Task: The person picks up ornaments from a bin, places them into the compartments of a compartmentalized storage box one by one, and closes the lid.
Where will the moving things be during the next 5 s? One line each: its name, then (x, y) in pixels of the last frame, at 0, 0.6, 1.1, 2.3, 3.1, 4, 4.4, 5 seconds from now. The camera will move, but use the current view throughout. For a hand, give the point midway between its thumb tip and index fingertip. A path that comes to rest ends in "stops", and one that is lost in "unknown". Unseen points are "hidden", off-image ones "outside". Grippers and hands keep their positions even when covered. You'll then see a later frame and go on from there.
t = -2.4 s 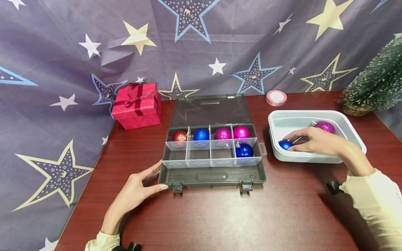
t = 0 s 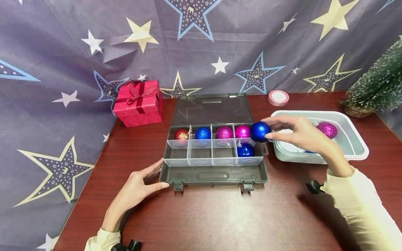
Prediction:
smooth blue ball ornament: (260, 132) (242, 133) (229, 140) (223, 151) stops
pink glitter ball ornament: (327, 130) (327, 130) (327, 130) (327, 130) (325, 130) (326, 131) (323, 131) (312, 132)
right hand: (260, 130) (241, 131) (231, 134) (272, 129) (317, 131) (321, 132) (317, 129) (308, 130)

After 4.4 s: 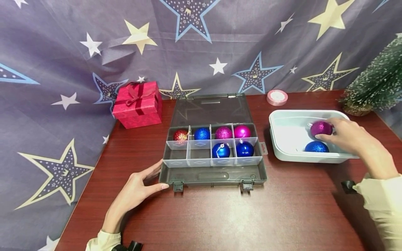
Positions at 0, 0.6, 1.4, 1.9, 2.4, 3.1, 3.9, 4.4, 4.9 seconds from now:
pink glitter ball ornament: (321, 130) (311, 131) (295, 127) (279, 126) (259, 128) (230, 134) (202, 151) stops
right hand: (316, 129) (306, 129) (292, 127) (277, 126) (255, 128) (227, 132) (209, 135) (229, 133) (259, 129)

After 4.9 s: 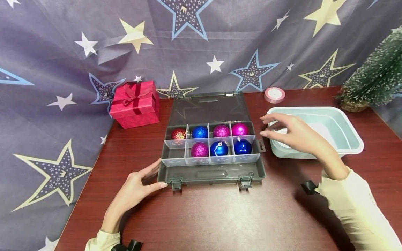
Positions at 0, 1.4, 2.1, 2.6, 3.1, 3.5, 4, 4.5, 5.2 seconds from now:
blue glitter ball ornament: hidden (312, 144) (312, 143) (310, 142) (307, 133) (302, 128) (289, 125) (275, 125) (248, 125)
right hand: (256, 127) (309, 138) (308, 142) (306, 140) (305, 130) (302, 126) (291, 125) (275, 123) (247, 122)

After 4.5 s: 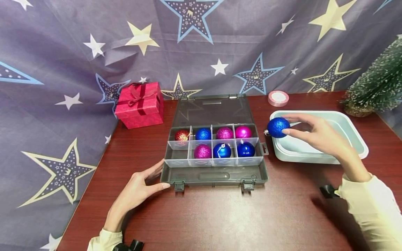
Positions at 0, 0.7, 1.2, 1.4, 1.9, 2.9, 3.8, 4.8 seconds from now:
blue glitter ball ornament: (278, 128) (252, 127) (237, 127) (232, 127) (219, 129) (195, 135) (179, 152) (179, 152)
right hand: (279, 125) (250, 124) (235, 124) (231, 124) (218, 126) (193, 132) (190, 133) (238, 110)

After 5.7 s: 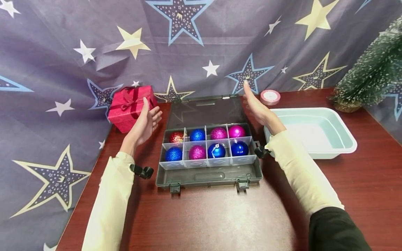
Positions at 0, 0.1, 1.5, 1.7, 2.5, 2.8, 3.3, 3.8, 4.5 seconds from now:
translucent gray storage box lid: (207, 112) (207, 112) (206, 110) (206, 108) (204, 100) (202, 97) (202, 98) (202, 107) (202, 137)
left hand: (150, 103) (150, 104) (156, 107) (156, 106) (149, 104) (144, 104) (139, 109) (138, 117) (145, 143)
right hand: (240, 90) (239, 90) (242, 92) (243, 90) (246, 83) (249, 81) (251, 87) (252, 102) (252, 132)

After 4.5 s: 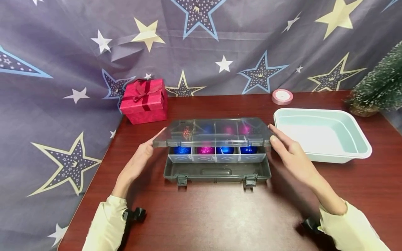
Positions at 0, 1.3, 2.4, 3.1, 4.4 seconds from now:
translucent gray storage box lid: (214, 132) (217, 147) (217, 146) (216, 140) (217, 143)
left hand: (157, 136) (167, 160) (165, 156) (162, 144) (164, 153)
right hand: (264, 130) (260, 161) (264, 160) (238, 171) (255, 177)

